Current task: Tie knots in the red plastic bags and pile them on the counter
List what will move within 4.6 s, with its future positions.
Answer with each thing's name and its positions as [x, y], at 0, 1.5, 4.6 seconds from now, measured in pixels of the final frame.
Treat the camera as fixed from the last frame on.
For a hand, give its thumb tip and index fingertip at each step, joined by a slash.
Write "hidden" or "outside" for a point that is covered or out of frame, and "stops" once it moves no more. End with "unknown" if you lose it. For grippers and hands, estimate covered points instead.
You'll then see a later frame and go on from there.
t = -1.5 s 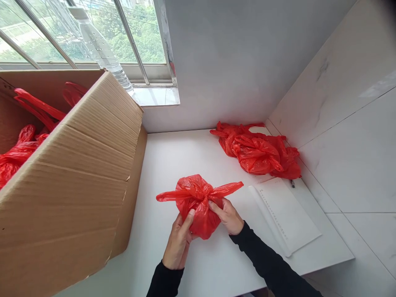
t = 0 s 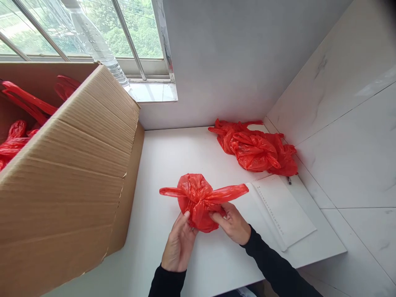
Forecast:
knotted red plastic bag: [199, 202] [196, 210] [212, 144]
left hand: [191, 213]/[192, 199] [180, 201]/[182, 196] [185, 196]/[185, 191]
right hand: [211, 211]/[206, 209] [225, 188]/[211, 193] [216, 141]/[215, 139]

